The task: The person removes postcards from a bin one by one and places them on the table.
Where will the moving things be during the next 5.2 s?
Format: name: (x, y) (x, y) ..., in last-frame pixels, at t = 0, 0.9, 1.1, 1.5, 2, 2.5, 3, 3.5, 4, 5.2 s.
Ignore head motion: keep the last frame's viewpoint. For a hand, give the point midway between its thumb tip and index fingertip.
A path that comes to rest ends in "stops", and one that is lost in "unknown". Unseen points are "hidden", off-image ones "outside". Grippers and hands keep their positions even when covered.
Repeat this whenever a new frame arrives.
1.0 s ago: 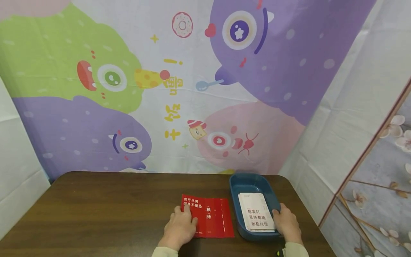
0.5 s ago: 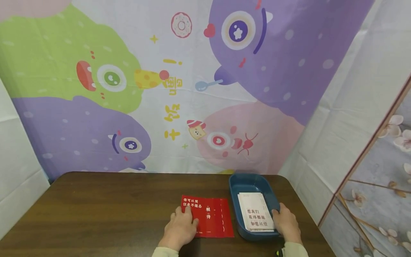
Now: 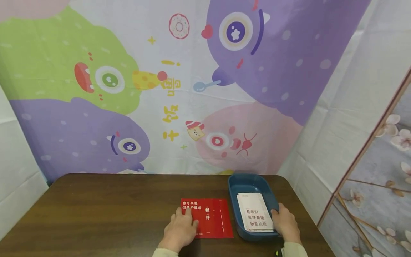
red postcard with white text: (191, 218) (197, 226) stops
white postcard with three lines of red Chinese text: (254, 211) (254, 211) (254, 211) (254, 211) (255, 206) (255, 205) (255, 204) (259, 205) (264, 199) (200, 200)
left hand: (193, 212) (212, 215) (240, 221) (262, 212) (256, 214) (254, 216) (255, 214) (256, 206) (254, 197) (185, 186)

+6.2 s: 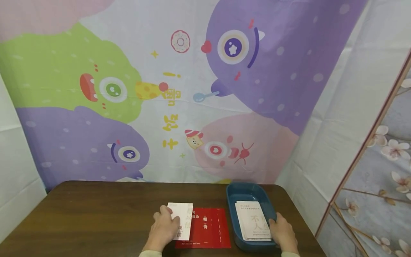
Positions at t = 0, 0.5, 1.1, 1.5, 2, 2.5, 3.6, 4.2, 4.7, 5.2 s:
left hand: (173, 210) (177, 214) (177, 215) (177, 215) (175, 215) (173, 214) (175, 216) (174, 225) stops

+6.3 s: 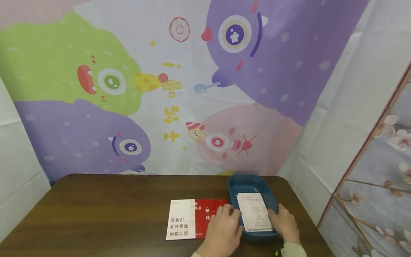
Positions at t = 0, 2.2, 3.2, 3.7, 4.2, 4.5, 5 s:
white postcard with large gold Chinese characters: (255, 211) hidden (173, 213) (175, 218) stops

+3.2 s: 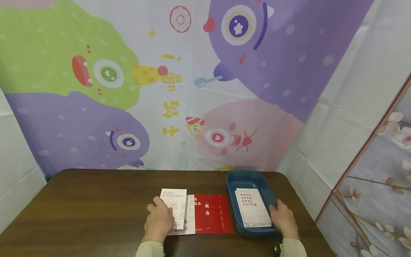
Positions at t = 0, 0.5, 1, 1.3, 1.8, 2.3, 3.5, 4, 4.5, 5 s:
white postcard with large gold Chinese characters: (173, 208) (175, 213) (173, 214) (173, 215) (173, 215) stops
left hand: (165, 202) (169, 206) (172, 207) (171, 209) (171, 209) (169, 212) (168, 213) (226, 201) (248, 208) (246, 209)

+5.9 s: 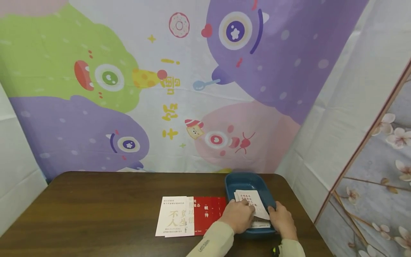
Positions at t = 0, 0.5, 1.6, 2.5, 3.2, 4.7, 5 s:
white postcard with four lines of red text and gold lettering: (253, 204) (254, 206) (253, 190) (169, 205) (166, 213) stops
left hand: (249, 210) (246, 213) (240, 186) (161, 198) (156, 204) (154, 209) (158, 207)

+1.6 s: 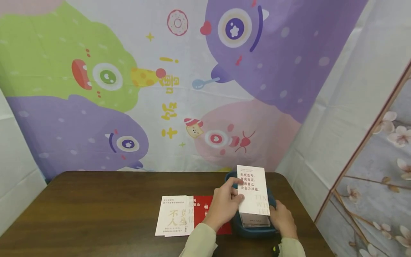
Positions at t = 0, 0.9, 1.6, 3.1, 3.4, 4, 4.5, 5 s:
white postcard with four lines of red text and gold lettering: (253, 190) (168, 205) (166, 213) (165, 216) (165, 216) (170, 217) stops
white TIME WILL TELL postcard: (256, 220) (256, 220) (256, 220) (256, 220) (256, 220) (256, 220) (253, 206) (254, 206)
left hand: (240, 186) (161, 198) (156, 203) (154, 209) (157, 206) (251, 214) (248, 211) (250, 210)

